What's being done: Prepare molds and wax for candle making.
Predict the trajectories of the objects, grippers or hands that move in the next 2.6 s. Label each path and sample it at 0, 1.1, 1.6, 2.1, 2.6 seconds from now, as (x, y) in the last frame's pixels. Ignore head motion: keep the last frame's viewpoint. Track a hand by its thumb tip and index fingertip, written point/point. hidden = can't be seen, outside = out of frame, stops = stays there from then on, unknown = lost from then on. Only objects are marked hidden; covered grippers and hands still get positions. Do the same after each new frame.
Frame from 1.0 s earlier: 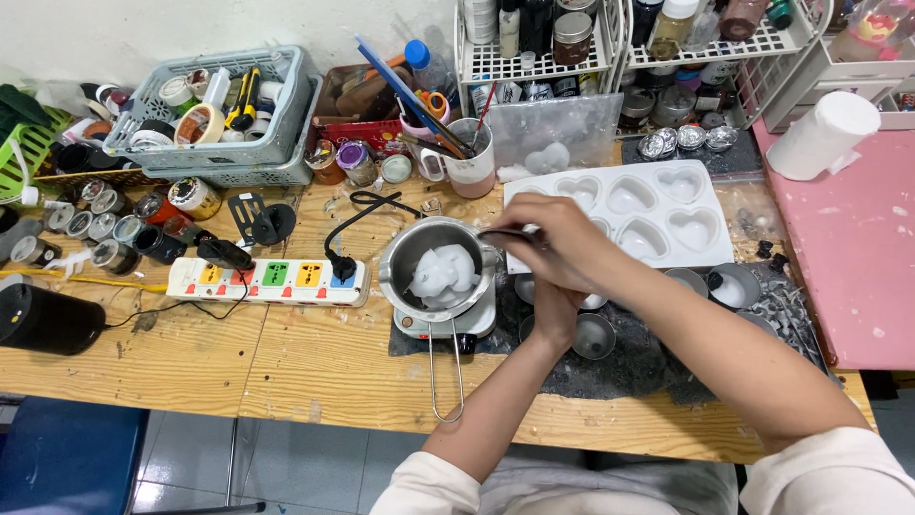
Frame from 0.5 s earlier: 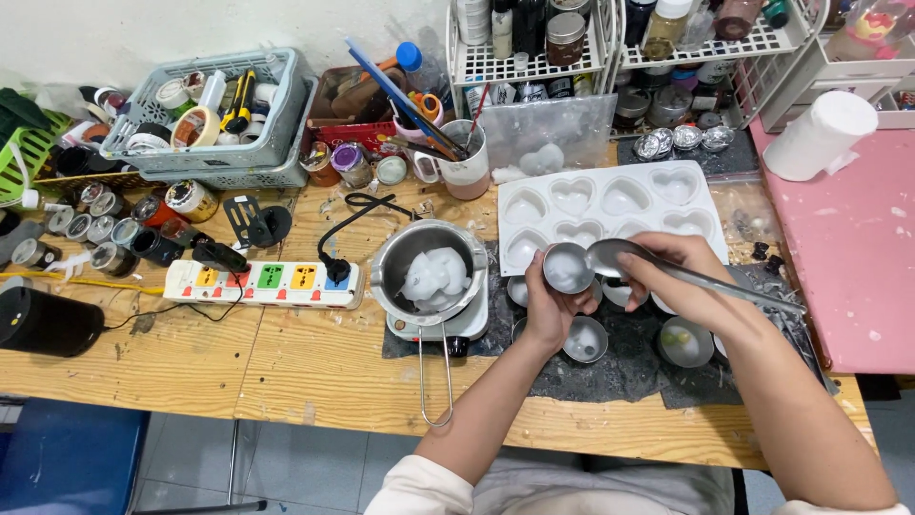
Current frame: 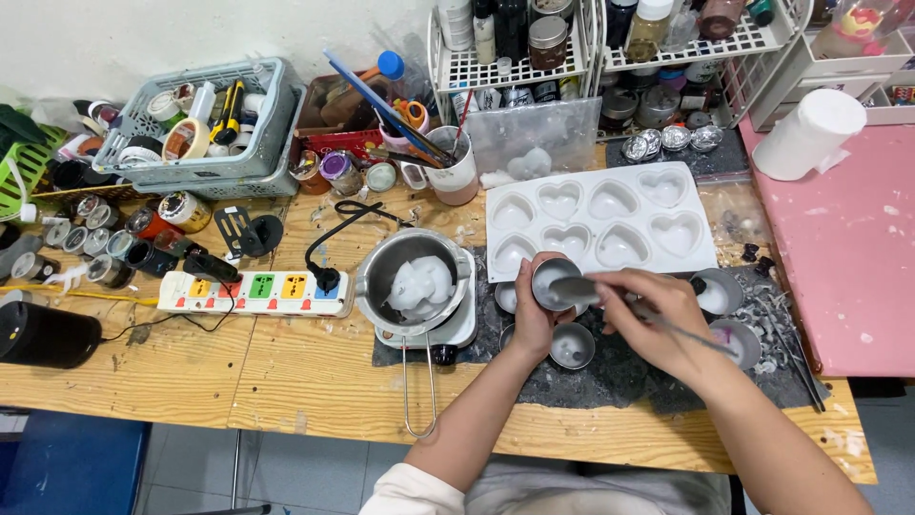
small round metal tin: (555, 283) (564, 289) (564, 296) (558, 290) (566, 299)
long metal spoon: (640, 309) (611, 348) (619, 356) (615, 342) (626, 350)
left hand: (523, 260)/(564, 266) (531, 268)/(570, 271) (542, 268)/(574, 292) (533, 264)/(573, 281) (537, 278)/(571, 281)
right hand: (602, 298)/(590, 276) (586, 313)/(581, 291) (588, 322)/(583, 308) (581, 321)/(582, 294) (595, 324)/(590, 302)

